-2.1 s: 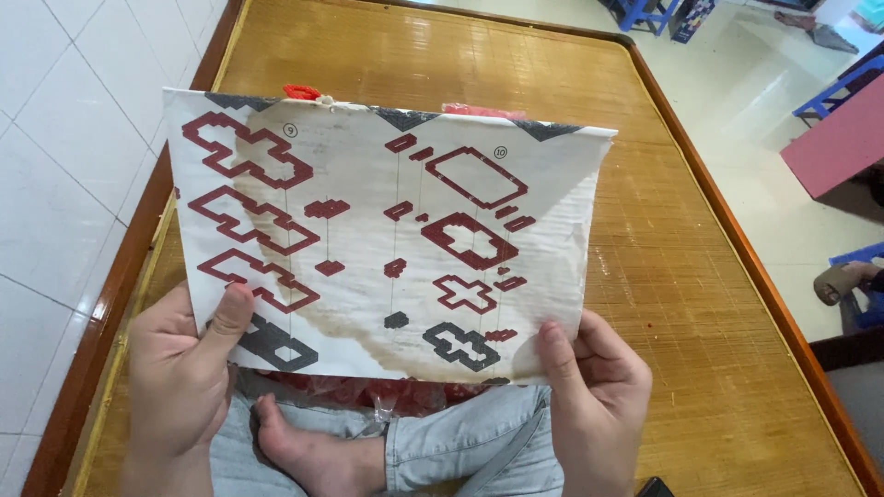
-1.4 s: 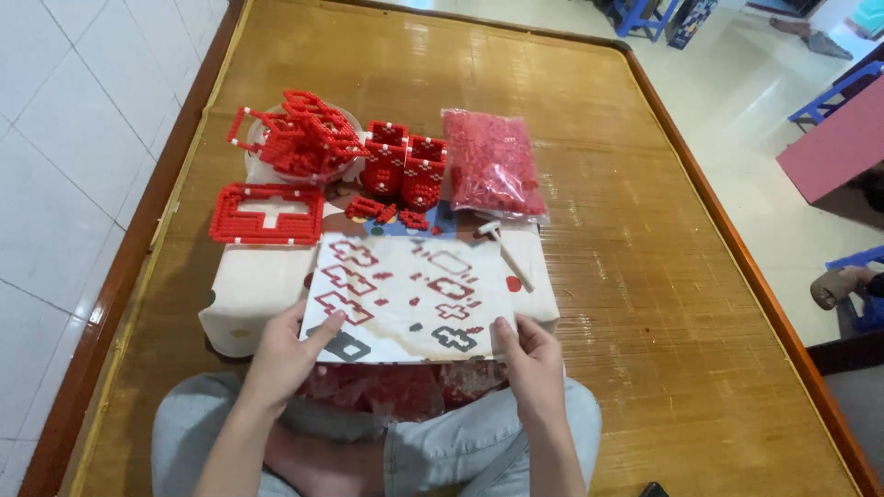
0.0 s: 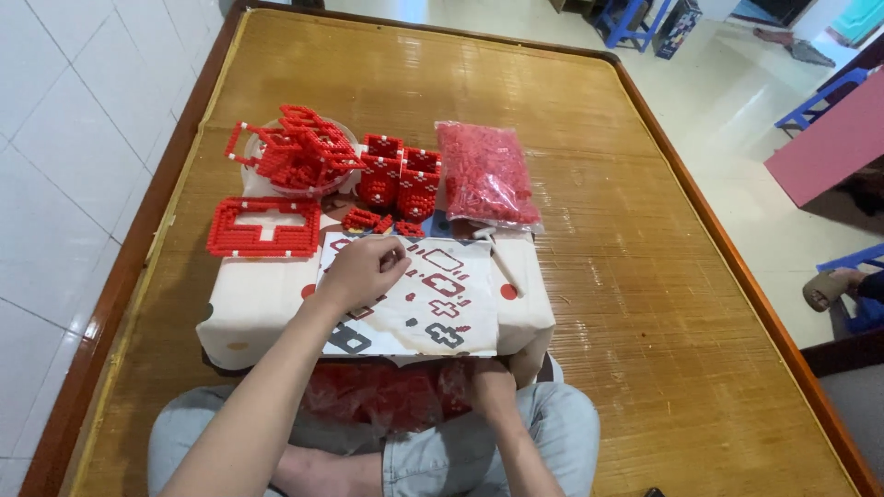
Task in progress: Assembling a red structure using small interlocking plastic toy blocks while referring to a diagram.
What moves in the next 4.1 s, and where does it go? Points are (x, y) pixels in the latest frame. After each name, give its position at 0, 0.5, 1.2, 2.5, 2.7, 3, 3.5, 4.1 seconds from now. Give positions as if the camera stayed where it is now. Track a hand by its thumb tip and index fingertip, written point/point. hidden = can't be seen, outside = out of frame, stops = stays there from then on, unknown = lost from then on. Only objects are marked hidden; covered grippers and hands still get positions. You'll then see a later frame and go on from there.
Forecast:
tiny white block: hidden hidden hidden (485, 363) (485, 364) (481, 372) (518, 239) (507, 236)
right hand: (467, 369)/(470, 368) (472, 373)/(472, 356) (460, 379)/(461, 371) (493, 358)/(482, 355) (492, 359)/(477, 358) (485, 375)/(473, 369) (533, 244)/(525, 232) (520, 236)/(506, 227)

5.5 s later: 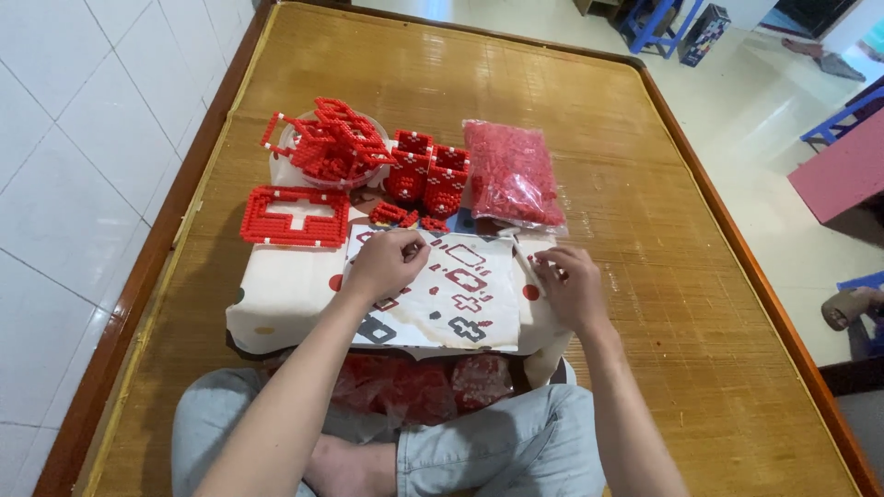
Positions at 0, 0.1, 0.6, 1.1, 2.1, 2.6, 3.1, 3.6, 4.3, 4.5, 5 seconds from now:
tiny white block: (533, 260) (530, 259) (527, 242) (517, 239) hidden hidden hidden hidden hidden hidden hidden
right hand: (541, 266)/(537, 256) (538, 266)/(532, 260) (534, 250)/(528, 241) (523, 245)/(513, 240) (492, 375)/(485, 372) (485, 383)/(486, 364) (357, 413)/(351, 413) (356, 403)/(345, 408) (366, 382)/(337, 359) (365, 388)/(353, 377) (468, 261)/(464, 248)

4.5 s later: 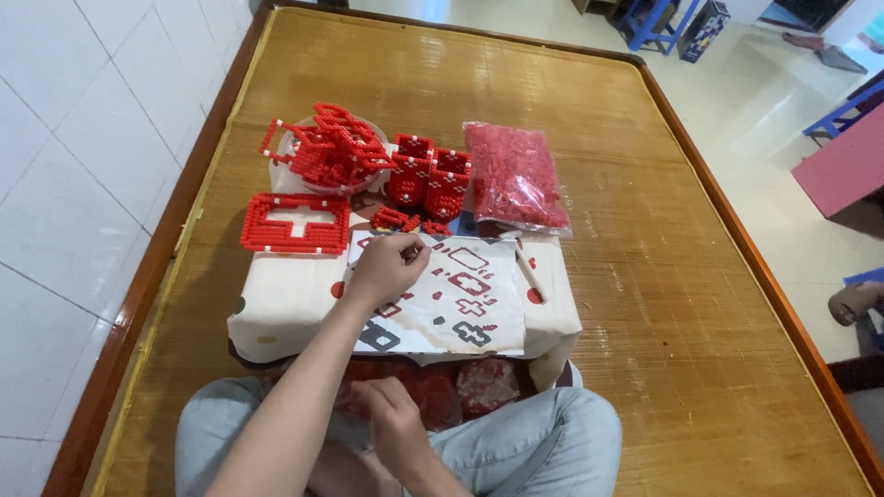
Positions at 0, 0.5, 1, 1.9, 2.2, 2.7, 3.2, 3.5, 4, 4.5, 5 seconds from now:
tiny white block: hidden hidden hidden hidden hidden hidden (506, 240) (432, 241) stops
tiny red block: hidden (465, 254) (439, 248) (436, 246) (436, 246) (435, 245) (430, 243) (429, 243) (431, 246) stops
left hand: (429, 251)/(426, 266) (429, 253)/(430, 259) (436, 250)/(440, 255) (428, 245)/(431, 259) (428, 245)/(431, 255) (427, 245)/(430, 257) (425, 244)/(430, 251) (428, 245)/(433, 250) (426, 248)/(434, 246) (424, 250)/(432, 242) (425, 255)/(441, 246)
right hand: (369, 395)/(357, 384) (471, 264)/(466, 251) (441, 261)/(436, 250) (523, 252)/(521, 248) (533, 261)/(525, 255) (541, 252)/(534, 250) (508, 247)/(511, 237) (435, 251)/(436, 238) (429, 255)/(431, 232) (427, 259)/(429, 238) (432, 256)/(435, 240)

